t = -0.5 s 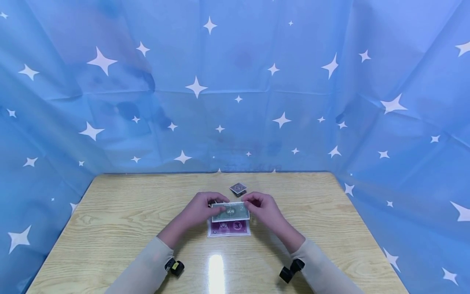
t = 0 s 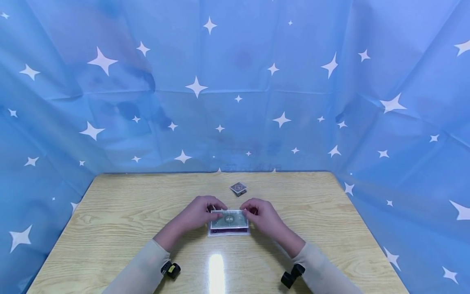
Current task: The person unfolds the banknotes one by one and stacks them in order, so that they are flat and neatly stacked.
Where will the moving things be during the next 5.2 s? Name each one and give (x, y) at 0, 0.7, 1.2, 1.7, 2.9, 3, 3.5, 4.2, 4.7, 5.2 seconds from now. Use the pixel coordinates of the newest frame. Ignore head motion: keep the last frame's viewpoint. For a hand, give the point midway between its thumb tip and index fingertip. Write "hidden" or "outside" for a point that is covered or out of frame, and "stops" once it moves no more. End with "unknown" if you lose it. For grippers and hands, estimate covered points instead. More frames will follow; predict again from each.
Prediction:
left hand: (231, 213) (228, 218) (228, 219) (227, 219) (228, 204) (230, 200) (238, 184) (242, 186) (242, 184) (241, 180)
right hand: (247, 212) (245, 217) (246, 218) (246, 218) (252, 197) (254, 192) (250, 186) stops

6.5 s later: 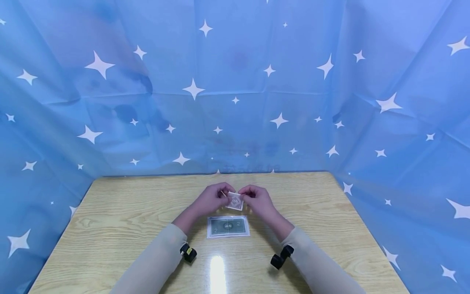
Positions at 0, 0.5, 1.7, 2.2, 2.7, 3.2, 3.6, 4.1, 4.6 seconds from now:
brown banknote: (235, 201) (232, 209) (227, 215) (228, 215) (228, 215) (228, 214) (228, 215) (223, 214) (223, 215)
left hand: (238, 197) (235, 206) (234, 211) (234, 211) (233, 210) (232, 210) (229, 210) stops
right hand: (245, 196) (242, 203) (238, 211) (239, 209) stops

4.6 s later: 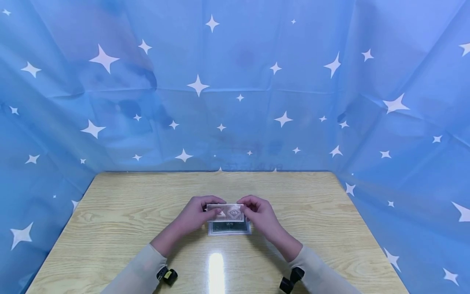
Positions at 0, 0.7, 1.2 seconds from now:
brown banknote: (225, 212) (228, 219) (229, 221)
right hand: (245, 207) (247, 214) (248, 216)

